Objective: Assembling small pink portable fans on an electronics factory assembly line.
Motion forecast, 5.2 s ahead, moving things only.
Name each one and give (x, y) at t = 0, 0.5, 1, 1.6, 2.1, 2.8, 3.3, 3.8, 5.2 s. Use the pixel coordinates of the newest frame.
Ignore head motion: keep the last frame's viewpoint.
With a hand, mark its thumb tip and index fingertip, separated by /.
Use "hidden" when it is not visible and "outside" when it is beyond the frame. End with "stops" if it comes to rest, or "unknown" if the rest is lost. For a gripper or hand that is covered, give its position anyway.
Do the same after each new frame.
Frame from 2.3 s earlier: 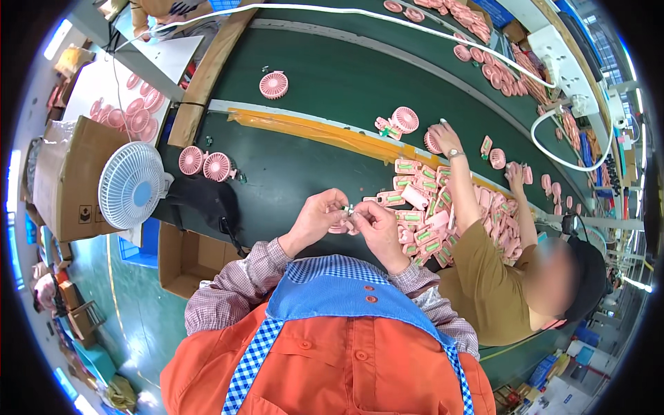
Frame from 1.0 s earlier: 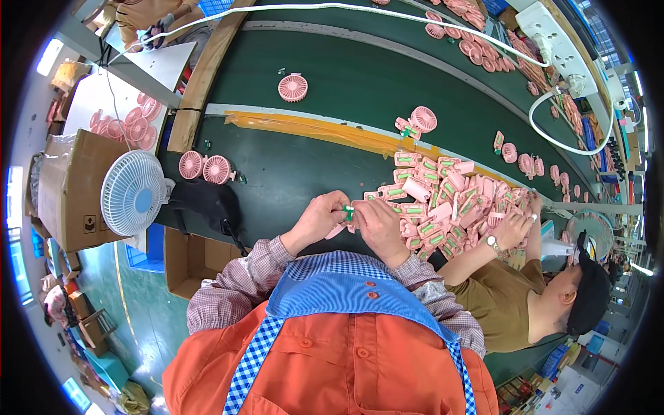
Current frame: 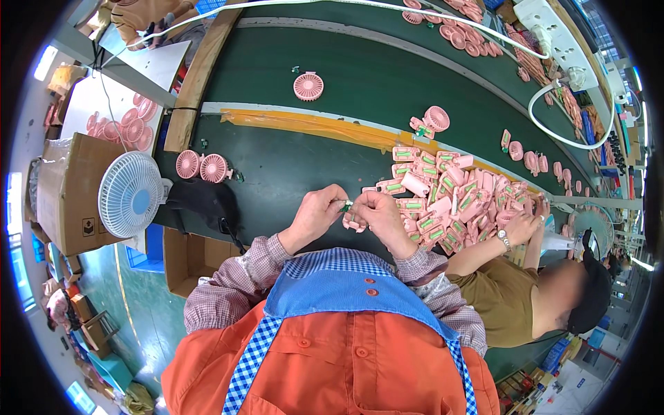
pink fan head with circuit board: (335, 224) (335, 223) (343, 222) (347, 201) (363, 108) (343, 77) stops
pink fan handle with battery: (354, 220) (358, 220) (363, 219) (368, 189) (373, 81) (315, 78) stops
pink fan head with circuit board: (214, 168) (214, 168) (214, 168) (214, 168) (214, 168) (214, 168) (216, 170) (237, 175) (273, 173)
pink fan handle with battery: hidden hidden hidden hidden hidden hidden hidden (363, 213) (346, 212)
left hand: (342, 204)/(343, 202) (343, 208)/(344, 204) (346, 207)/(347, 204) (343, 184)/(344, 183) (350, 92)/(352, 91) (305, 108)/(303, 104) (234, 165)/(230, 157) (236, 177)/(227, 165) (300, 178)/(301, 173)
right hand: (354, 205)/(353, 210) (354, 209)/(356, 214) (356, 210)/(361, 213) (364, 194)/(365, 192) (408, 148)/(413, 151) (406, 162)/(404, 164) (383, 186)/(380, 187) (367, 205)/(366, 207) (352, 210)/(347, 212)

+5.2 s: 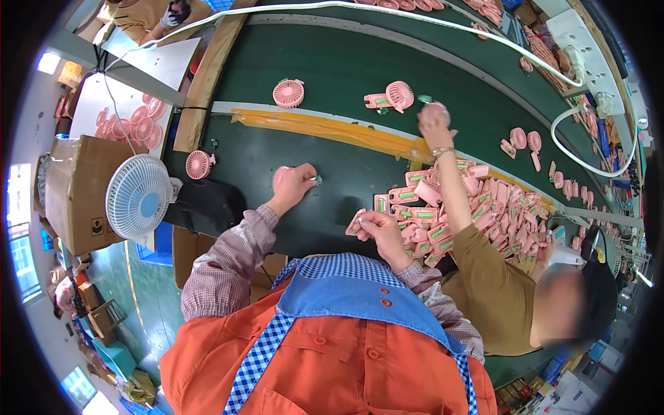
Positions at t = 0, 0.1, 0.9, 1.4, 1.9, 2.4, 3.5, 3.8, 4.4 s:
pink fan head with circuit board: (283, 179) (323, 200) (346, 219) (344, 225) (346, 228) (355, 237) (361, 238) (362, 222) (401, 98)
pink fan handle with battery: (357, 222) (356, 221) (358, 219) (360, 220) (361, 227) (367, 237) (372, 235) (368, 218) (413, 85)
left hand: (311, 183)/(312, 178) (321, 185)/(322, 184) (352, 206)/(356, 205) (356, 208)/(358, 208) (357, 213)/(361, 214) (357, 225)/(361, 226) (364, 225)/(363, 228) (360, 209)/(359, 212) (403, 79)/(405, 83)
right hand: (363, 220)/(357, 222) (361, 220)/(355, 221) (364, 214)/(363, 214) (369, 213)/(370, 214) (368, 218)/(370, 220) (365, 228)/(368, 228) (370, 227)/(373, 230) (369, 211)/(370, 210) (420, 170)/(430, 171)

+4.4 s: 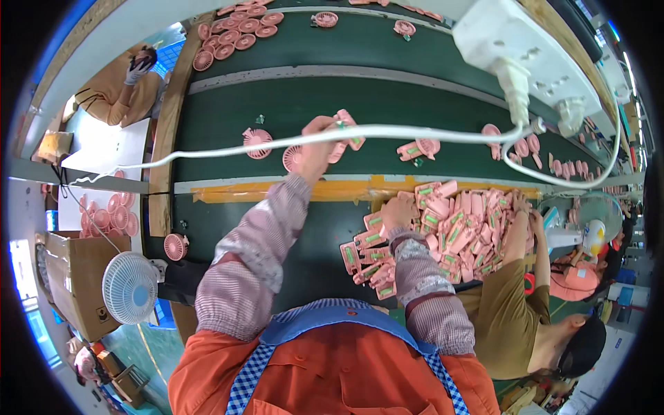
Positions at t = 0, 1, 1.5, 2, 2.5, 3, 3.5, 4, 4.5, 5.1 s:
pink fan head with circuit board: (335, 150) (393, 222) stops
pink fan handle with battery: (350, 128) (390, 184) stops
pink fan head with circuit board: (175, 246) (175, 246) (175, 246) (268, 247) (296, 280) (306, 285) (315, 290) (324, 286) (310, 290) (314, 285)
pink fan handle with battery: hidden (358, 242) (348, 249) (347, 255) (324, 266) (329, 269) (334, 268) (335, 273) stops
left hand: (336, 126)/(339, 129) (195, 213)/(190, 207) (204, 222)/(205, 220) (266, 234)/(267, 227) (303, 258)/(305, 245) (313, 260)/(319, 254) (327, 267)/(325, 263) (322, 267)/(320, 264) (316, 264)/(320, 263) (319, 268)/(323, 271)
right hand: (385, 205)/(396, 202) (365, 240)/(365, 240) (358, 245)/(358, 244) (356, 249)/(352, 249) (341, 254)/(332, 255) (329, 265)/(323, 265) (326, 269)/(329, 271) (326, 268)/(325, 270) (331, 266)/(329, 267) (330, 268)/(332, 269)

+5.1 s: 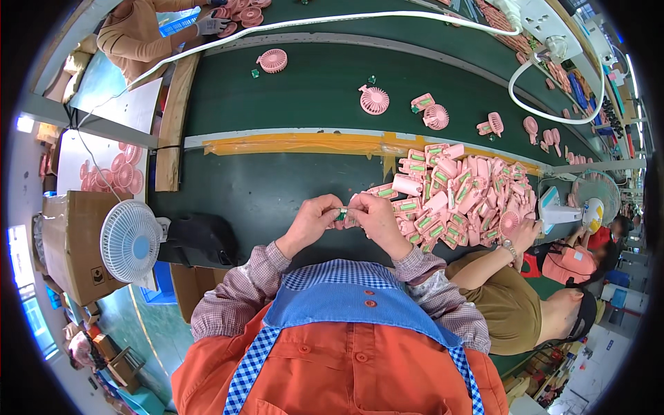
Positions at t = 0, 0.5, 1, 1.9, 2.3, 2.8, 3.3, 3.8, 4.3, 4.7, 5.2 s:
pink fan head with circuit board: (337, 221) (341, 222) (353, 200) (427, 109) stops
pink fan handle with battery: (353, 213) (356, 213) (368, 181) (402, 90) stops
pink fan head with circuit board: (273, 60) (273, 60) (273, 60) (273, 60) (273, 60) (273, 60) (342, 99) (368, 181) (380, 167) (366, 172) (356, 182)
left hand: (339, 210)/(342, 213) (341, 212)/(342, 214) (342, 184)/(343, 185) (317, 93)/(317, 93) (268, 77)/(265, 61) (287, 90)/(292, 86) (277, 118)/(278, 112) (283, 170)/(285, 161) (294, 181)/(293, 173) (300, 187)/(301, 178) (310, 195)/(309, 189)
right hand: (350, 210)/(352, 211) (348, 211)/(351, 212) (358, 191)/(359, 185) (386, 212)/(383, 212) (362, 218)/(357, 219) (398, 225)/(397, 221) (407, 244)/(405, 240) (369, 251)/(370, 248) (379, 212)/(379, 207) (375, 228)/(369, 223) (360, 227)/(352, 220)

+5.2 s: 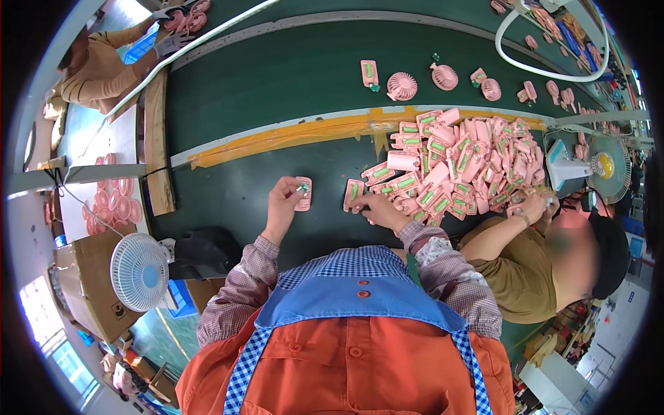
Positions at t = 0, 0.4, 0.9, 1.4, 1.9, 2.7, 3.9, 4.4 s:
pink fan head with circuit board: (302, 194) (312, 205) (318, 216) (319, 214) (326, 214) (318, 224) (321, 214) (324, 222)
pink fan handle with battery: (353, 195) (339, 193) (335, 200) (335, 201) (340, 206) (349, 189) (340, 206) (344, 212)
left hand: (301, 192)/(299, 186) (309, 189)/(312, 189) (324, 195)/(325, 193) (331, 200)/(330, 197) (330, 209)/(334, 200) (330, 206)/(333, 202) (331, 202)/(331, 201) (335, 208)/(336, 209)
right hand: (360, 214)/(351, 208) (340, 197)/(336, 196) (334, 201)/(335, 200) (335, 201)/(335, 201) (338, 200)/(333, 205) (343, 204)/(343, 206) (341, 200)/(344, 205) (344, 209)/(349, 211)

